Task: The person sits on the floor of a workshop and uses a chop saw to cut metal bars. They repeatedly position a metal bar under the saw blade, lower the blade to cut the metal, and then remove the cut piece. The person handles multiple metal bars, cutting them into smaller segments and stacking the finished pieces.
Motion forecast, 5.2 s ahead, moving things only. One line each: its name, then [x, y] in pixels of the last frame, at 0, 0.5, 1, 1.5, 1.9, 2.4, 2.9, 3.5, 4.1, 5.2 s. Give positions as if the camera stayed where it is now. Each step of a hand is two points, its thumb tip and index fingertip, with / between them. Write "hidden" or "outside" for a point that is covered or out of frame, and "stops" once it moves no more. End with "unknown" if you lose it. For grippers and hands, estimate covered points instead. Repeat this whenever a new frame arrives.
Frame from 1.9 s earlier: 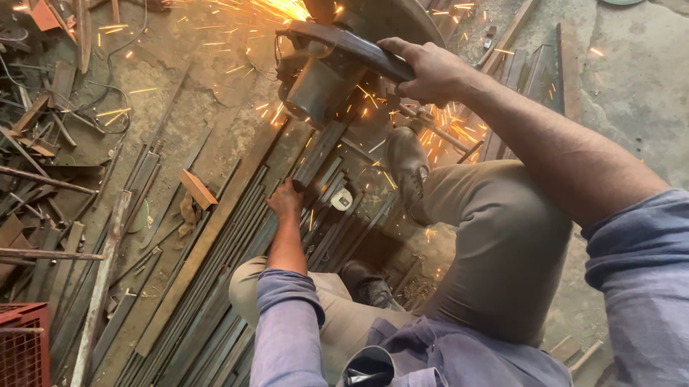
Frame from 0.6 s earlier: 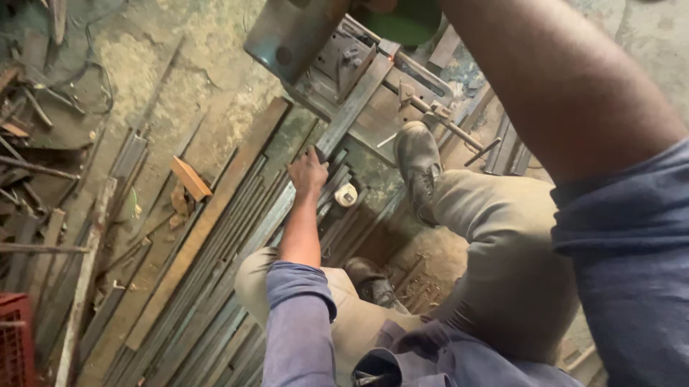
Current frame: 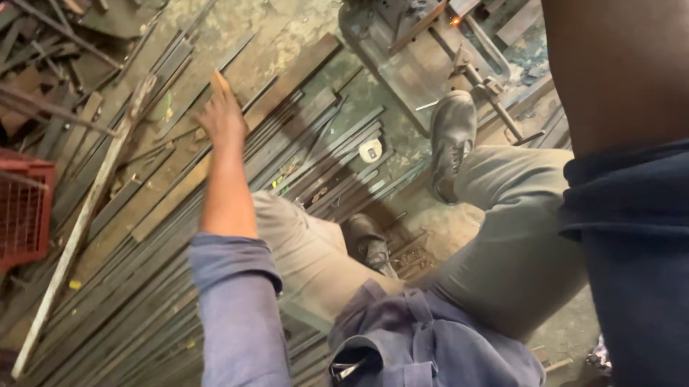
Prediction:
chop saw: [404, 27] outside stops
right hand: [293, 129]/[298, 105] [274, 285]/[286, 255] [272, 370]/[267, 350] [278, 289]/[289, 270] [336, 168]/[341, 161] [390, 161]/[389, 148] [371, 160]/[365, 155] [378, 158]/[378, 151] [403, 119]/[408, 117] outside

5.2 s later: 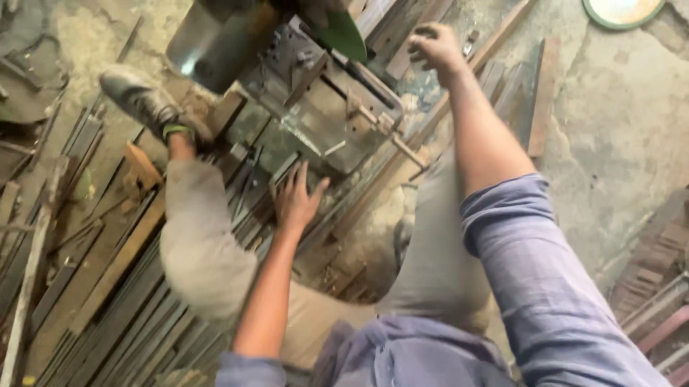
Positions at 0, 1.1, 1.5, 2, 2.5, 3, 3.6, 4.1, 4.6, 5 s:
chop saw: [280, 43] [280, 43] [280, 43] [280, 43] [291, 53] [303, 77] [293, 93] [264, 95] [216, 99] [181, 138]
short rectangular steel tube: hidden [390, 65] [326, 113] [295, 137] [299, 115] [300, 114] [292, 137] [307, 103] [311, 115] [316, 127]
left hand: [327, 183]/[304, 161] [268, 169]/[254, 162] [299, 181]/[291, 143] [292, 163]/[278, 158] [287, 148]/[274, 150] [286, 145]/[277, 147] [292, 146]/[282, 148] [299, 142]/[284, 146] [290, 135]/[291, 146] [299, 137]/[302, 148]
right hand: [413, 38]/[415, 31] [380, 83]/[383, 89] [310, 147]/[309, 148] [228, 121]/[202, 103] [287, 76]/[281, 44] [311, 140]/[291, 67] [337, 143]/[345, 94] unknown

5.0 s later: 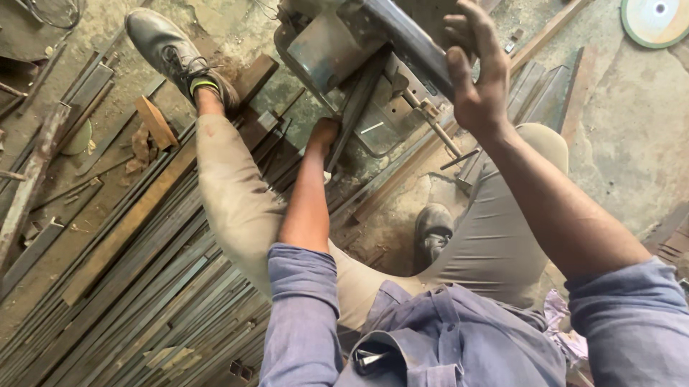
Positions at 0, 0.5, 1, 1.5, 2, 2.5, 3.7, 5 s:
chop saw: [366, 38] [380, 47] [394, 57] [394, 57] [394, 57] [394, 57] hidden [373, 50]
short rectangular steel tube: [357, 105] [357, 108] [330, 145] [322, 174] [316, 167] [331, 166] [349, 85] [347, 100]
left hand: [340, 113]/[339, 125] [348, 121]/[336, 127] [324, 162]/[306, 160] [314, 174]/[321, 173] [247, 168]/[267, 178] [294, 164]/[291, 141] [326, 125]/[313, 124] [337, 122]/[324, 122]

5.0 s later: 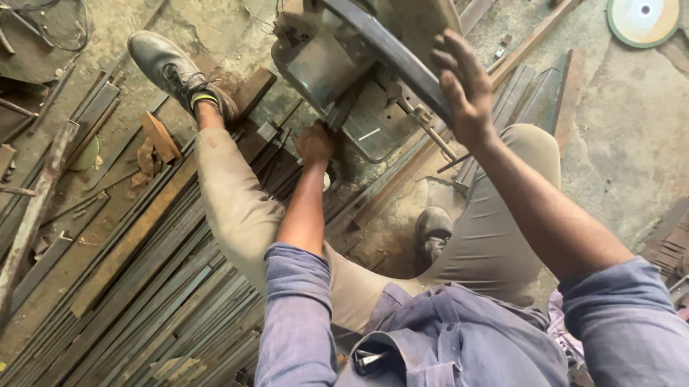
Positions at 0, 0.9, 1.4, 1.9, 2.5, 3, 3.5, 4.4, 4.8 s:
chop saw: [361, 54] [358, 39] [358, 37] [358, 34] [355, 38] outside stops
short rectangular steel tube: [344, 105] [345, 88] [354, 80] [347, 97] [353, 110] [388, 126] [494, 141] outside [623, 130]
short rectangular steel tube: [538, 99] [538, 99] [538, 99] [538, 99] [538, 99] [538, 99] [538, 99] [538, 99] [541, 121]
left hand: [335, 127]/[323, 127] [318, 123]/[320, 114] [323, 122]/[321, 125] [321, 122]/[318, 127] [332, 125]/[334, 136] [348, 158]/[336, 145] [414, 184]/[416, 167] [343, 145]/[351, 143] [332, 154]/[339, 152]
right hand: [444, 78]/[450, 34] [435, 28]/outside unknown

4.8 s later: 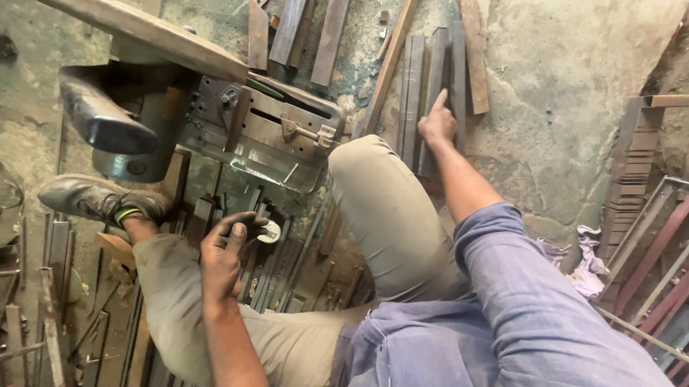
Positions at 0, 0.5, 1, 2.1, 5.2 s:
chop saw: [156, 91] [156, 91] [156, 91] [173, 124] [250, 132]
short rectangular steel tube: [434, 97] [447, 61] [279, 199] [232, 154] [264, 205]
left hand: [241, 223]/[251, 214] [243, 211]/[250, 202] [276, 214]/[261, 191] [256, 174]/[245, 177] [302, 186]/[314, 193]
right hand: [425, 118]/[445, 93] [454, 50]/[446, 45] [302, 186]/[306, 173] [209, 106]/[213, 88] [264, 66]/[259, 48]

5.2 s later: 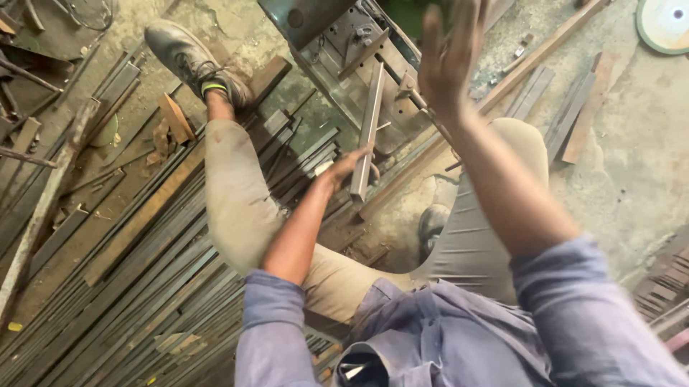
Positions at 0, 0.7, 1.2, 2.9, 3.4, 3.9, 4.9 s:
chop saw: [339, 27] [339, 27] [339, 27] [339, 27] [369, 1] [376, 4] [371, 57]
short rectangular steel tube: [368, 131] [352, 124] [359, 105] [353, 116] [360, 97] [357, 90] [354, 100]
left hand: [370, 147]/[373, 160] [332, 169]/[328, 150] [282, 144]/[265, 133] [330, 152]/[311, 124] [337, 140]/[318, 125] [335, 135]/[320, 113] [334, 123]/[326, 101]
right hand: [430, 14]/outside [349, 157]/[358, 108] [361, 136]/[370, 91] [362, 59]/[345, 40] outside [392, 23]/outside [456, 61]/[449, 37]

